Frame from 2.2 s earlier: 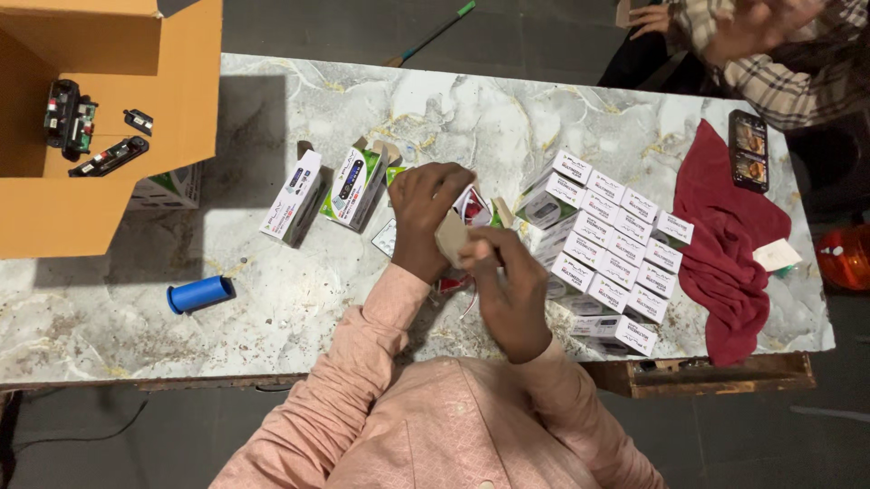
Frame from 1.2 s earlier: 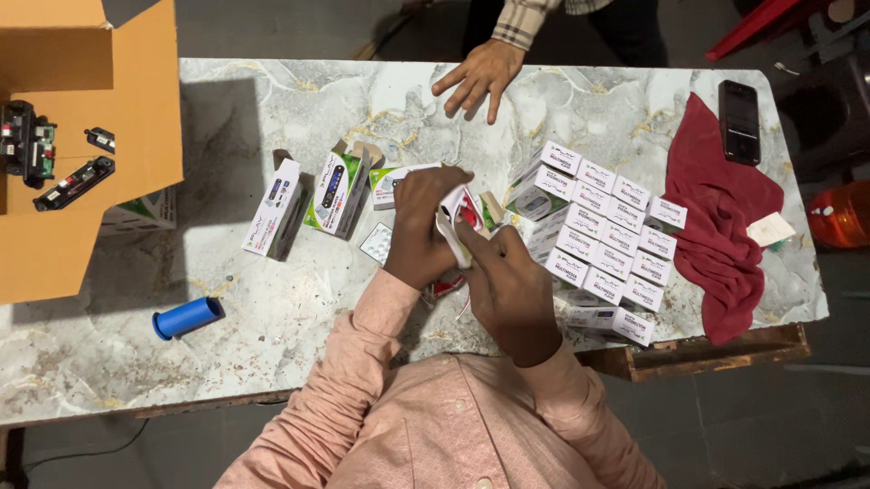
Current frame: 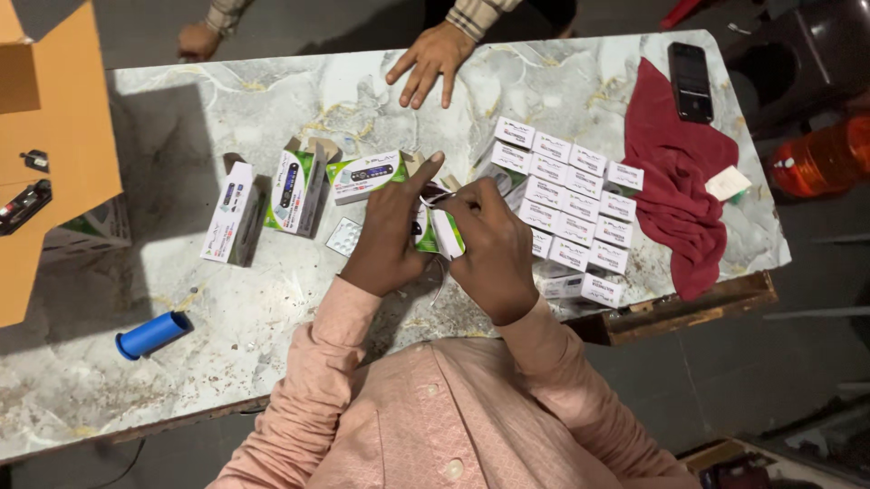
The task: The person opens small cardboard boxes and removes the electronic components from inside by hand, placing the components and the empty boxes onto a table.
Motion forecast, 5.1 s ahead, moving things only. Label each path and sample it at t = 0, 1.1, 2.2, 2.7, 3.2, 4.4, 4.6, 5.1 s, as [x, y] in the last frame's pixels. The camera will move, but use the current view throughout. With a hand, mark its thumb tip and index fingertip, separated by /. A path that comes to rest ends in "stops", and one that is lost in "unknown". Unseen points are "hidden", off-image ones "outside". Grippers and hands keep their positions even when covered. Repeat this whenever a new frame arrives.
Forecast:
white and green product box: [435, 224] [392, 197] hidden [370, 249] [383, 242] [427, 131] stops
white and green product box: [506, 164] [506, 164] [506, 164] [506, 164] [506, 164] [500, 175] [502, 174] [419, 196]
black circuit board module: hidden [256, 175] outside stops
left hand: [430, 240]/[436, 162] [410, 225]/[360, 184] [341, 231]/[334, 209] [365, 208]/[362, 207] [296, 200]/[318, 200] [427, 224]/[431, 222] [430, 226]/[421, 204] [397, 226]/[392, 163]
right hand: [463, 243]/[443, 204] [290, 192]/[301, 143] [495, 284]/[489, 281] [357, 284]/[369, 216] [335, 244]/[396, 158] [499, 191]/[514, 150] [501, 196]/[505, 160] [409, 213]/[420, 166]

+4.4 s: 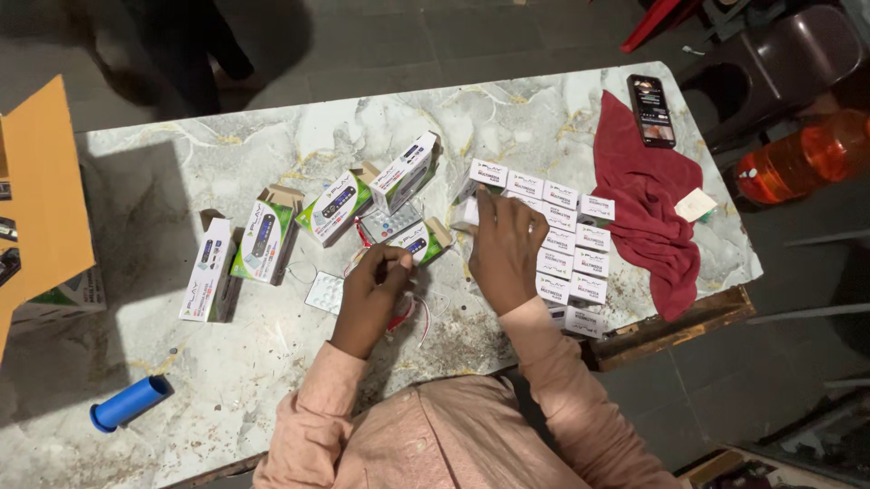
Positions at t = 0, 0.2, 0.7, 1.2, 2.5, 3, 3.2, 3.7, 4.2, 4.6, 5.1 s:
white and green product box: [472, 212] [474, 212] [392, 250] [416, 258] [367, 290] [345, 309] [345, 315] [333, 328] [308, 322] [296, 358] [279, 375]
black circuit board module: hidden hidden hidden hidden hidden hidden hidden [389, 290] [390, 269] [394, 257] [401, 253]
left hand: [405, 264]/[409, 261] [408, 267]/[397, 245] [373, 274]/[362, 215] [400, 294]/[395, 239] [409, 295]/[369, 233] [387, 301]/[345, 221] [391, 318]/[352, 220] [396, 330]/[392, 253] [399, 308]/[377, 259] [394, 290]/[372, 250] [388, 291]/[369, 254]
right hand: [473, 225]/[484, 186] [476, 231]/[476, 197] [382, 265]/[389, 220] [394, 285]/[423, 249] [420, 268]/[423, 273] [405, 288]/[393, 267] [403, 288]/[386, 270] [390, 282]/[378, 273] [416, 249]/[412, 238] [434, 252]/[440, 238] [425, 265]/[428, 220]

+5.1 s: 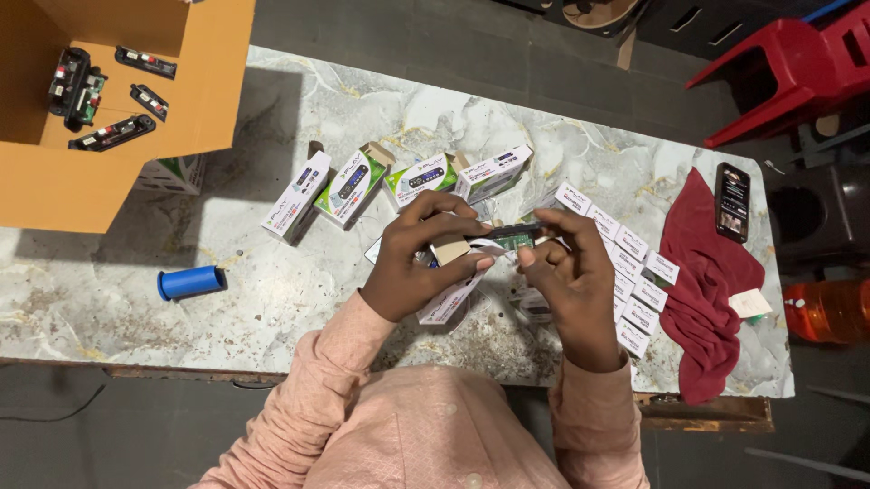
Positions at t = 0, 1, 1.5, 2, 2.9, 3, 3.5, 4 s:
white and green product box: [451, 278] [401, 266] [410, 213] [409, 200] stops
white and green product box: [561, 301] [561, 301] [561, 301] [561, 301] [460, 257] [455, 256] [452, 249] [460, 266]
black circuit board module: [508, 238] [83, 36] [97, 77] stops
left hand: [487, 265]/[485, 227] [437, 269]/[417, 232] [431, 239]/[398, 187] [353, 260]/[323, 232] [452, 263]/[480, 217] [440, 258]/[476, 216] [479, 301]/[476, 208] [482, 309]/[497, 224]
right hand: [524, 257]/[542, 219] [390, 263]/[400, 213] [541, 307]/[541, 301] [592, 302]/[606, 292] [477, 274]/[491, 224] [471, 274]/[486, 221] [491, 266]/[501, 225] [495, 290]/[510, 260]

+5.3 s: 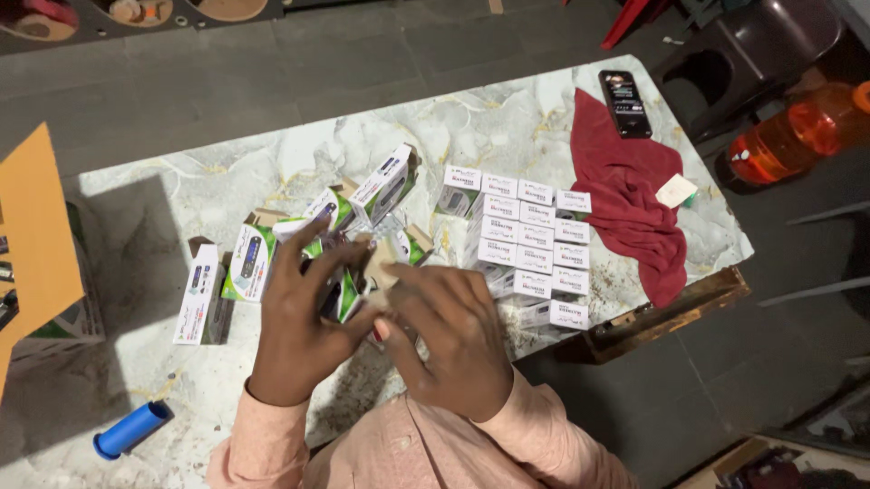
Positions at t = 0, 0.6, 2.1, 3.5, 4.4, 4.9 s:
white and green product box: [356, 285] [371, 323] [384, 337] [356, 332] [309, 353] [265, 335]
white and green product box: [387, 263] [387, 263] [387, 263] [387, 263] [387, 263] [370, 276]
black circuit board module: hidden hidden [411, 329] [98, 257] outside outside
left hand: [370, 309]/[357, 250] [392, 348]/[361, 266] [393, 368]/[389, 312] [397, 368]/[383, 328] [306, 339]/[265, 326] [297, 345]/[286, 339]
right hand: [397, 329]/[389, 298] [410, 319]/[397, 320] [413, 326]/[419, 318] [178, 358]/[157, 277] [431, 290]/[434, 282] [402, 292]/[369, 265]

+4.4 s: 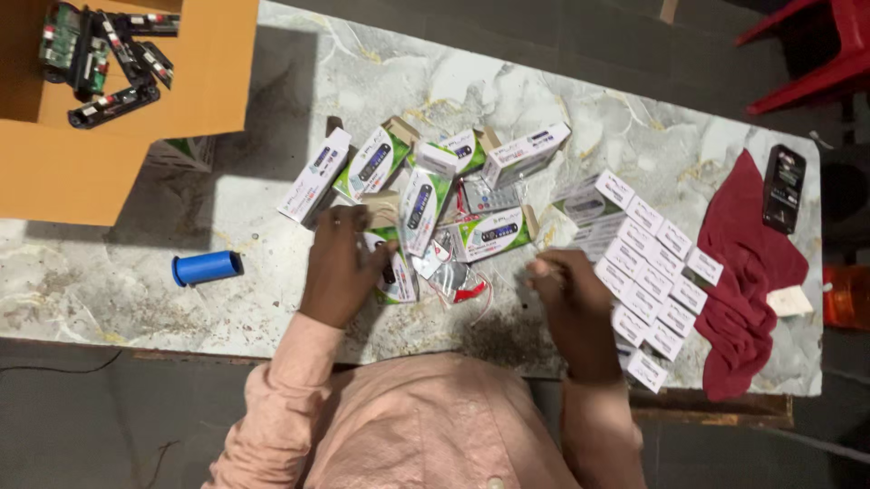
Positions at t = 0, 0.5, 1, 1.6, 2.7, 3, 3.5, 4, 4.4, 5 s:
white and green product box: [390, 262] [359, 230] stops
white and green product box: [601, 198] [601, 198] [601, 198] [606, 186] [527, 223] [506, 252] [504, 234] [560, 288] [538, 279] [493, 277]
white and green product box: [493, 232] [494, 226] [472, 253] [460, 245] hidden hidden hidden hidden hidden hidden
left hand: [393, 247]/[362, 214] [395, 252]/[383, 239] [478, 254]/[472, 214] [451, 243]/[438, 202] [487, 269]/[525, 200] [538, 230]/[535, 193] [510, 247]/[488, 169] [529, 287]/[570, 221] [522, 279]/[536, 230] [498, 284]/[523, 199]
right hand: [537, 271]/[539, 264] [510, 257]/[499, 216] [524, 279]/[511, 265] [577, 193]/[610, 167] [518, 236]/[543, 194] [536, 243]/[534, 218] [546, 273]/[552, 238] [545, 305]/[557, 271] [554, 278]/[560, 266] [498, 309]/[499, 302]

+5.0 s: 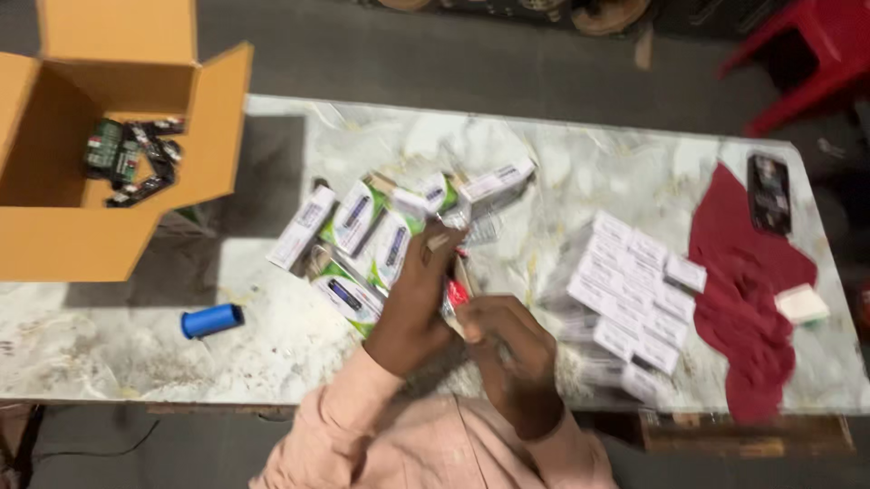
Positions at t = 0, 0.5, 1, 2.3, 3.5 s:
white and green product box: [451, 285] [471, 291] [469, 272] [453, 246] [457, 281]
bagged remote with red and white wires: hidden hidden [470, 268] [481, 269] [482, 286]
left hand: [470, 298]/[471, 216] [478, 300]/[499, 223] [447, 294]/[464, 231] [438, 263]/[446, 208] [454, 293]/[469, 249]
right hand: [464, 315]/[463, 309] [479, 304]/[478, 281] [500, 283]/[505, 276] [521, 294]/[523, 273] [468, 299]/[466, 260]

